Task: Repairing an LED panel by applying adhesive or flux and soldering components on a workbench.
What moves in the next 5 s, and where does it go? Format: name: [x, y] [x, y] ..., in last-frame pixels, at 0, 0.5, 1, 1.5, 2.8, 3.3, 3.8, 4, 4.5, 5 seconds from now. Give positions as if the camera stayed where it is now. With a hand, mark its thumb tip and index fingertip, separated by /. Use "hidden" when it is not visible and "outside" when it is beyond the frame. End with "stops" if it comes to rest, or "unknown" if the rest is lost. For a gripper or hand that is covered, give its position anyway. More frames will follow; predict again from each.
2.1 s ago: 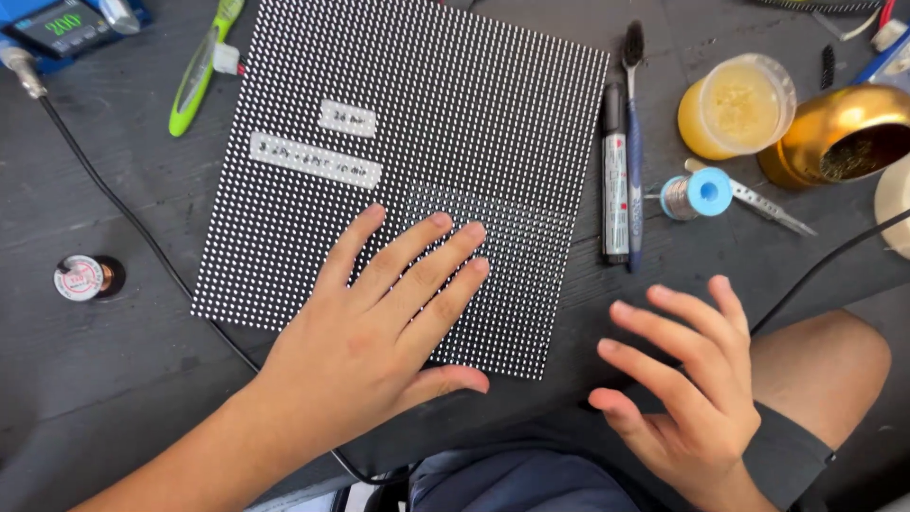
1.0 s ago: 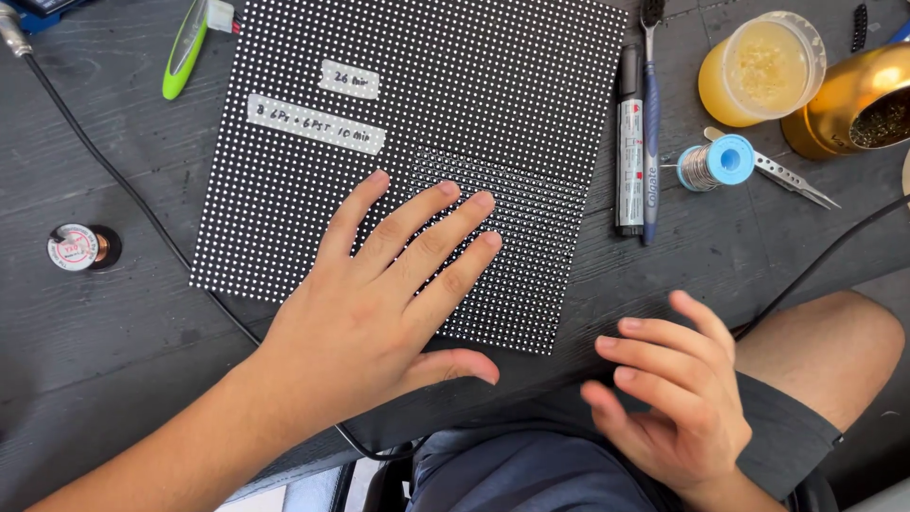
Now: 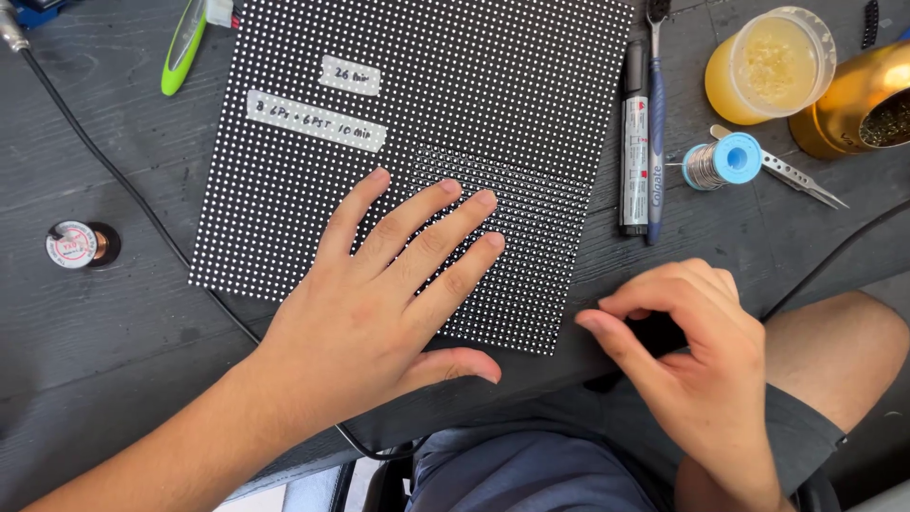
left hand: [509, 376]/[499, 236] [580, 414]/[551, 329] [637, 428]/[590, 339] [649, 424]/[606, 335] [642, 456]/[595, 373] [643, 457]/[601, 370] [648, 460]/[598, 371] [653, 460]/[597, 373] [658, 457]/[595, 370] [650, 472]/[599, 372]
right hand: [583, 314]/[604, 318] [566, 357]/[620, 308] [581, 357]/[633, 301] [600, 351]/[636, 312] [606, 352]/[643, 310] stops

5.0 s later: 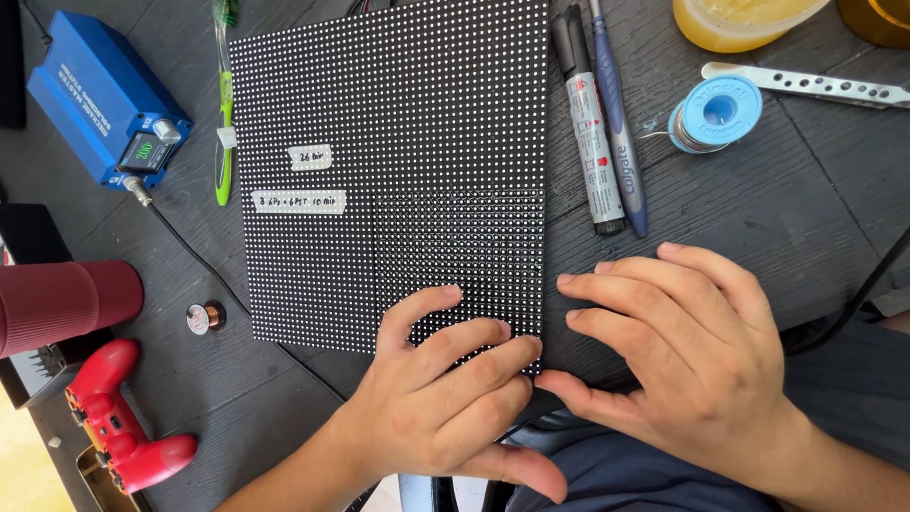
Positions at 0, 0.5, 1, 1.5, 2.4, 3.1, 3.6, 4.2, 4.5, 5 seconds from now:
left hand: [569, 501]/[514, 389] [569, 504]/[516, 390] outside/[524, 393] [451, 360]/[409, 356] [403, 422]/[356, 351] [394, 382]/[355, 347] [394, 383]/[357, 345] [392, 384]/[355, 347] [399, 396]/[357, 345] [483, 480]/[474, 392]
right hand: [538, 367]/[576, 317] [536, 369]/[574, 318] [536, 369]/[572, 324] [512, 379]/[563, 326] outside/[561, 482] outside [485, 503]/outside outside outside outside/[596, 452]

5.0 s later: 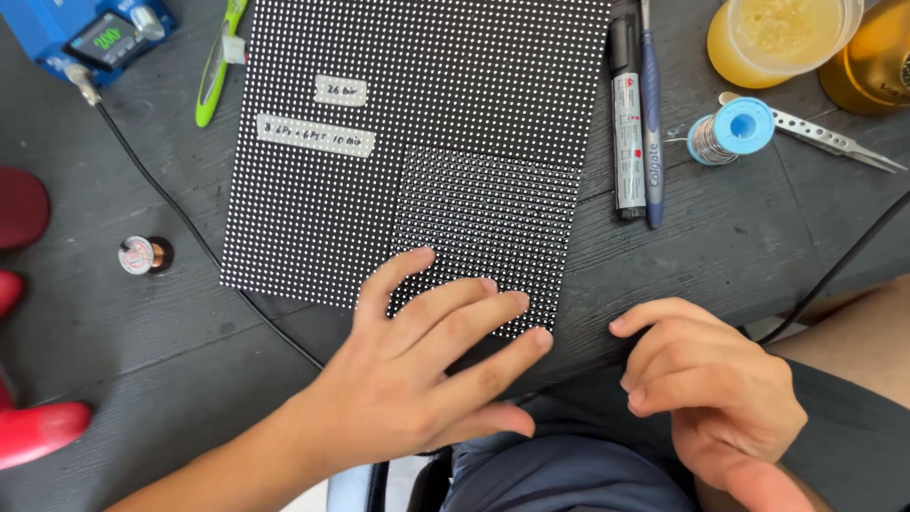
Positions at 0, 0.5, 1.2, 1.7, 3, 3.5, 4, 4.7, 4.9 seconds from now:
metal tweezers: [812, 134] [812, 134] [812, 134] [782, 129] [524, 420] [486, 407] [487, 376] stops
left hand: [540, 426]/[540, 337] [563, 449]/[554, 364] [532, 382]/[498, 380] [518, 421]/[498, 399] [507, 454]/[508, 427] [542, 382]/[519, 357] [541, 338]/[523, 322] stops
right hand: [784, 505]/[642, 404] [804, 496]/[646, 401] [696, 441]/[722, 381] [841, 193]/[844, 129] [576, 448]/[556, 411] [579, 412]/[619, 366] [580, 403]/[616, 356] [577, 402]/[609, 356] [577, 402]/[609, 357]

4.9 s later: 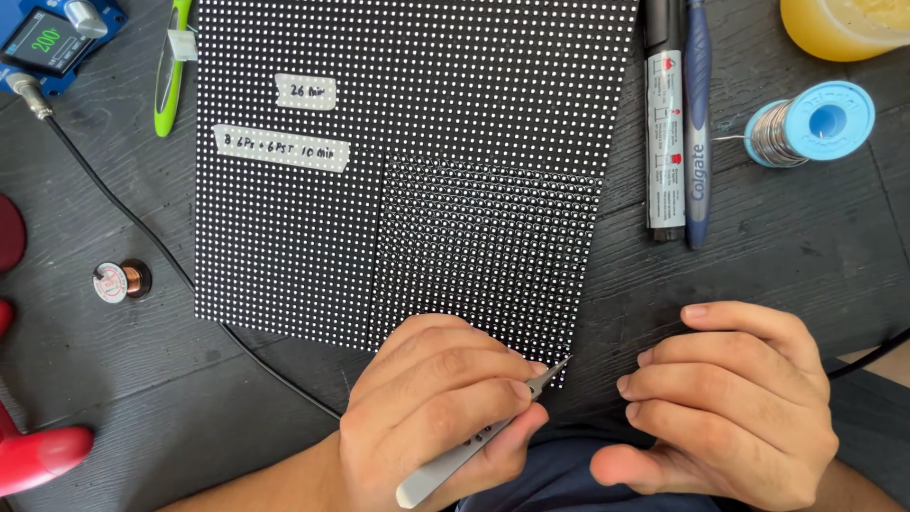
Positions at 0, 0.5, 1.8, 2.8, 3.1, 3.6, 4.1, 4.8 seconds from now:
metal tweezers: [488, 430] [544, 461] [495, 460] [494, 461] [494, 461] [493, 462] [491, 464] outside
left hand: [548, 415]/[519, 400] [577, 488]/[549, 467] [540, 431]/[524, 431] [544, 435]/[525, 425] [540, 437]/[529, 430] [540, 439]/[529, 428] [533, 437]/[523, 430] outside/[564, 510]
right hand: [596, 475]/[637, 414] [579, 457]/[604, 382] outside/[636, 419] outside/[634, 420] outside/[636, 420] outside/[637, 421] [601, 511]/[635, 418] [593, 474]/[579, 449]

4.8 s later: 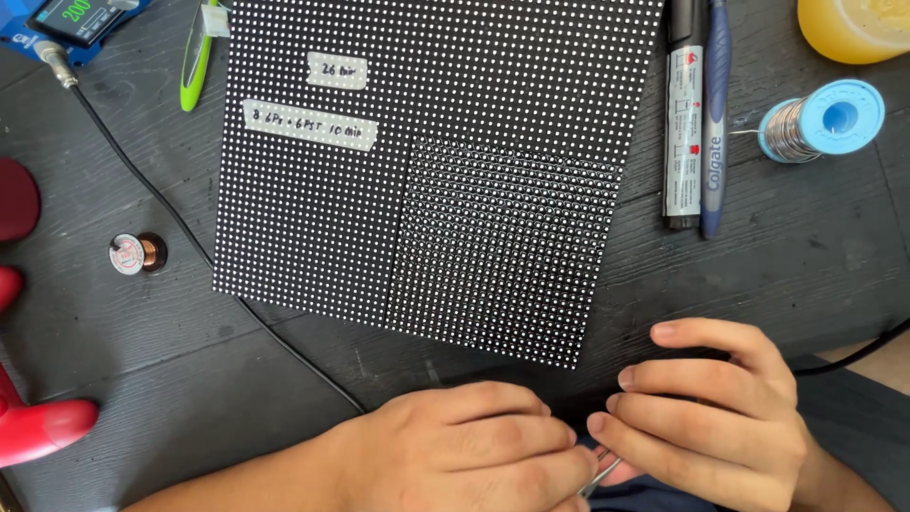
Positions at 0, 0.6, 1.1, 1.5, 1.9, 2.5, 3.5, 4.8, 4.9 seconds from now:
metal tweezers: [586, 491] [413, 430] [352, 410] [390, 321] [421, 325] [266, 328] [312, 384] [163, 169] [164, 173]
left hand: [588, 503]/[584, 473] [467, 422]/[448, 397] [377, 419]/[400, 363] [437, 396]/[406, 339] [438, 360]/[427, 336] [245, 372]/[324, 291] outside/[354, 450] [155, 219]/[154, 155] [132, 214]/[128, 158]
right hand: [608, 445]/[594, 421] [582, 459]/[582, 393] [583, 444]/[577, 397] [599, 433]/[640, 439] [615, 495]/[635, 426] outside/[711, 476] outside/[680, 467] unknown

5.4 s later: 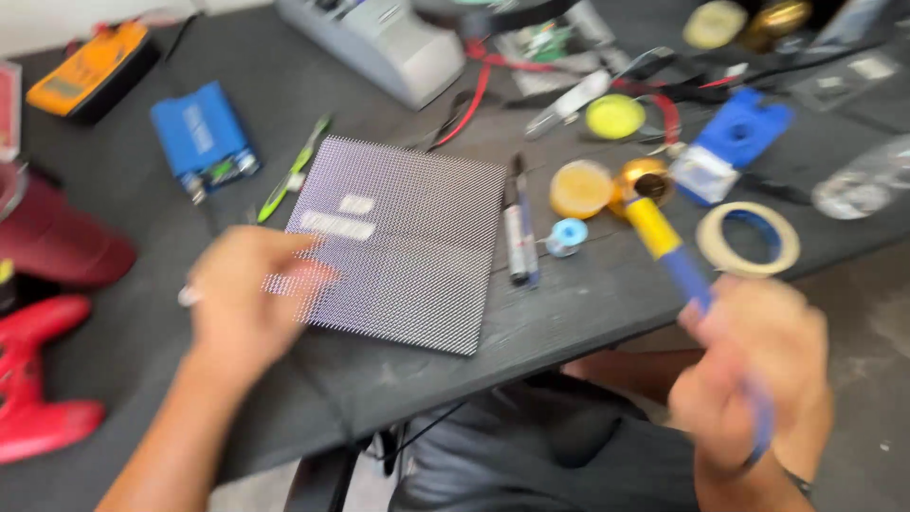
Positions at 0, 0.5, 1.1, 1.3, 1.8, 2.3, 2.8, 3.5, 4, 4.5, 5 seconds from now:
blue and yellow soldering iron: [682, 270] [348, 358] [282, 294] [284, 290] [291, 293] [291, 301] [294, 309] [294, 304] [293, 303] [297, 303] [300, 299]
left hand: [332, 274]/[309, 246] [354, 415]/[372, 389] [325, 311]/[310, 304] [322, 306]/[309, 298] [327, 311]/[316, 301] [332, 315]/[325, 314] [339, 313]/[328, 331] [336, 318]/[326, 315] [336, 316]/[326, 311] stops
right hand: [729, 353]/[700, 323] [439, 468]/[456, 437] [429, 341]/[417, 294] [430, 342]/[418, 296] [435, 338]/[422, 296] stops

